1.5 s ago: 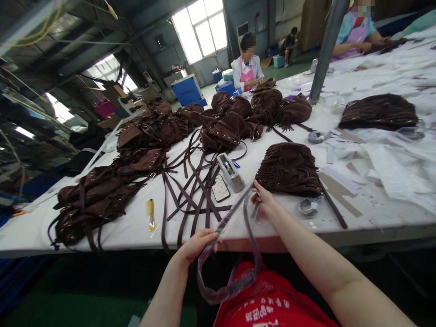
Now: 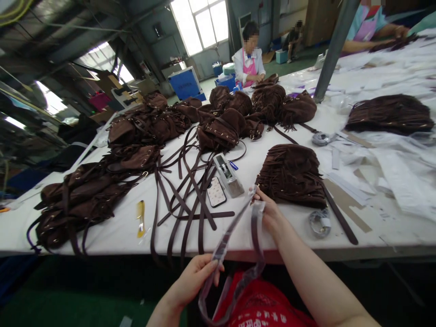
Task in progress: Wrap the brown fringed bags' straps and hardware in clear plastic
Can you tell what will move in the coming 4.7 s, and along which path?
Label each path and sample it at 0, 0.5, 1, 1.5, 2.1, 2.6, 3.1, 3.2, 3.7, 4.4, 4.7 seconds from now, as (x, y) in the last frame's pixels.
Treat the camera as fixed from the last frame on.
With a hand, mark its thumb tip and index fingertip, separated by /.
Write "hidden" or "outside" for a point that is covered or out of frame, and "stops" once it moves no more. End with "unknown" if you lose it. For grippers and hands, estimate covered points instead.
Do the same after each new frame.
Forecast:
brown strap in clear plastic sleeve: (208, 316) (215, 313) (216, 291) (209, 271) (211, 268) (173, 264) (170, 273) (170, 271) (176, 262) (173, 262) (171, 262)
left hand: (220, 260)/(224, 272) (222, 252)/(223, 262) (211, 238)/(215, 243) (209, 229)/(214, 233) (199, 245)/(204, 241) (262, 301)/(259, 270) (254, 271)/(253, 264) (248, 258)/(250, 257) (258, 253)/(261, 252) (258, 248)/(257, 252) (248, 238)/(253, 245)
right hand: (256, 186)/(256, 195) (251, 188)/(255, 194) (338, 268)/(353, 272) (235, 292)/(231, 288) (267, 308)/(276, 313) (268, 307)/(268, 310) (259, 263)/(259, 261) (257, 240)/(257, 233) (253, 234)/(264, 242) (251, 225)/(257, 230) (243, 229)/(254, 230)

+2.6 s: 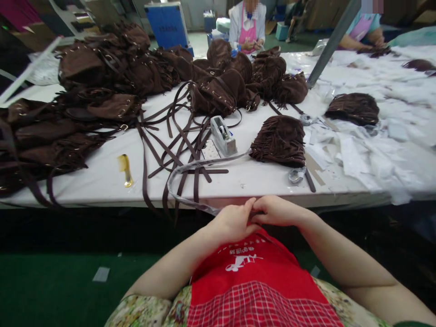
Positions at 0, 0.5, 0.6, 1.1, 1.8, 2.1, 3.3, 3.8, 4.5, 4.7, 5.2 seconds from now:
brown strap in clear plastic sleeve: (178, 198) (170, 209) (170, 208) (172, 206) (169, 205) (170, 203) (177, 205) (179, 206) (175, 204) stops
left hand: (253, 217)/(251, 203) (246, 205)/(244, 203) (241, 197)/(241, 199) (247, 197)/(248, 198) (249, 192)/(246, 196) (242, 184)/(244, 191) (244, 182)/(244, 181) (247, 191)/(242, 185) (248, 189)/(246, 186) (248, 187)/(246, 187) (244, 191)/(241, 184)
right hand: (257, 221)/(256, 224) (251, 198)/(249, 199) (252, 182)/(250, 180) (244, 185)/(252, 191) (244, 177)/(247, 181) (241, 175)/(247, 178) (252, 180)/(249, 181) (248, 183)/(254, 182) (251, 186)/(249, 190) (250, 178)/(250, 179) (249, 181)/(249, 180)

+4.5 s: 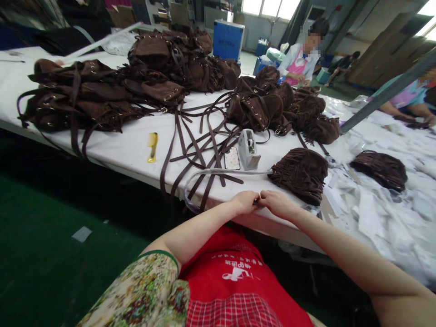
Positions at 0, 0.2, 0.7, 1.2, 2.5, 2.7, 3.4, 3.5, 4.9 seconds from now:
brown strap in clear plastic sleeve: (187, 194) (186, 194) (186, 192) (183, 189) (186, 191) (185, 191) (192, 222) (189, 223) (189, 182)
left hand: (259, 207)/(257, 203) (259, 205)/(257, 204) (255, 207)/(254, 199) (255, 205)/(253, 204) (248, 216)/(247, 205) (246, 213)/(243, 212) (217, 248)/(210, 242) (217, 251)/(207, 244) (256, 206)/(255, 199)
right hand: (263, 206)/(259, 208) (264, 197)/(263, 198) (262, 200)/(261, 199) (259, 200)/(255, 198) (255, 202)/(255, 201) (254, 202)/(254, 200) (265, 199)/(263, 201) stops

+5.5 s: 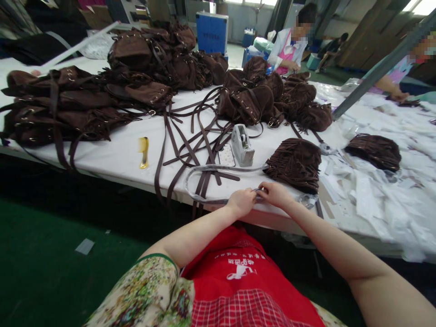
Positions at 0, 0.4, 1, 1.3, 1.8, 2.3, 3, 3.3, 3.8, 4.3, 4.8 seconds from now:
brown strap in clear plastic sleeve: (187, 182) (187, 183) (192, 193) (192, 181) (194, 187) (199, 185) (210, 175) (215, 178) (220, 175) (223, 175) (239, 182)
left hand: (256, 200)/(254, 199) (253, 203)/(254, 196) (253, 201)/(253, 195) (244, 202)/(245, 199) (241, 202)/(248, 196) (244, 204)/(245, 203) (244, 202)/(248, 197) (247, 204)/(249, 199) (246, 204)/(247, 203) (249, 205)/(251, 203) (253, 202)/(253, 202)
right hand: (258, 192)/(259, 192) (260, 194)/(257, 192) (256, 193)/(256, 192) (254, 194)/(251, 192) (253, 194)/(251, 191) (250, 195)/(252, 194) (254, 194)/(250, 193) (256, 193)/(254, 189) (255, 195)/(252, 193) (257, 195)/(255, 195) (257, 192)/(259, 190)

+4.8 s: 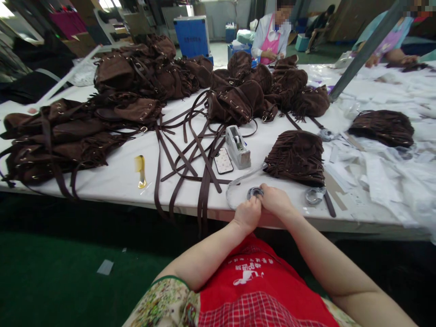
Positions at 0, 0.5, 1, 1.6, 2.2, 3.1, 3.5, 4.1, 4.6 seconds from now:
brown strap in clear plastic sleeve: (240, 186) (252, 194) (251, 195) (256, 189) (263, 190) (267, 184) (269, 188) (267, 188) (266, 168)
brown paper strip: (335, 194) (335, 194) (335, 194) (335, 194) (335, 194) (335, 194) (335, 194) (329, 179) (333, 185)
left hand: (257, 205)/(257, 205) (252, 208)/(251, 201) (261, 208)/(256, 206) (265, 202)/(261, 203) (267, 204)/(260, 201) (272, 197)/(266, 196) (266, 197)/(266, 196) (263, 199)/(269, 196) (266, 175)/(264, 178)
right hand: (260, 194)/(262, 191) (258, 197)/(253, 195) (261, 195)/(254, 189) (266, 192)/(264, 191) (267, 191)/(266, 190) (273, 186)/(273, 185) (274, 186)/(272, 185) (333, 187)/(333, 188) (344, 195)/(344, 194)

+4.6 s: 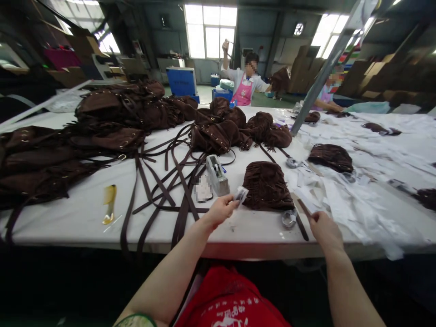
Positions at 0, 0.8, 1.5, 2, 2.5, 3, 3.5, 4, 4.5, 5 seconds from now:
brown strap in clear plastic sleeve: (240, 196) (238, 195) (240, 192) (245, 195) (250, 197) (251, 201) (253, 218) stops
brown paper strip: (303, 208) (246, 201) (247, 200) (249, 202) (252, 204) (253, 203) (256, 220) (255, 222) (258, 222) (259, 218)
left hand: (240, 203)/(240, 206) (237, 191)/(233, 197) (239, 192)/(238, 197) (249, 198)/(244, 204) (254, 199)/(249, 200) (255, 209)/(250, 204) (254, 228)/(255, 217) (251, 229)/(255, 220) (260, 231)/(258, 227) (257, 222)/(257, 223)
right hand: (311, 217)/(312, 217) (254, 207)/(250, 206) (251, 204)/(247, 204) (246, 201)/(248, 205) (252, 205)/(255, 205) (254, 214)/(251, 213) (256, 223)/(258, 225) (257, 225)/(257, 227) (260, 220)/(259, 222) (267, 219)/(256, 211)

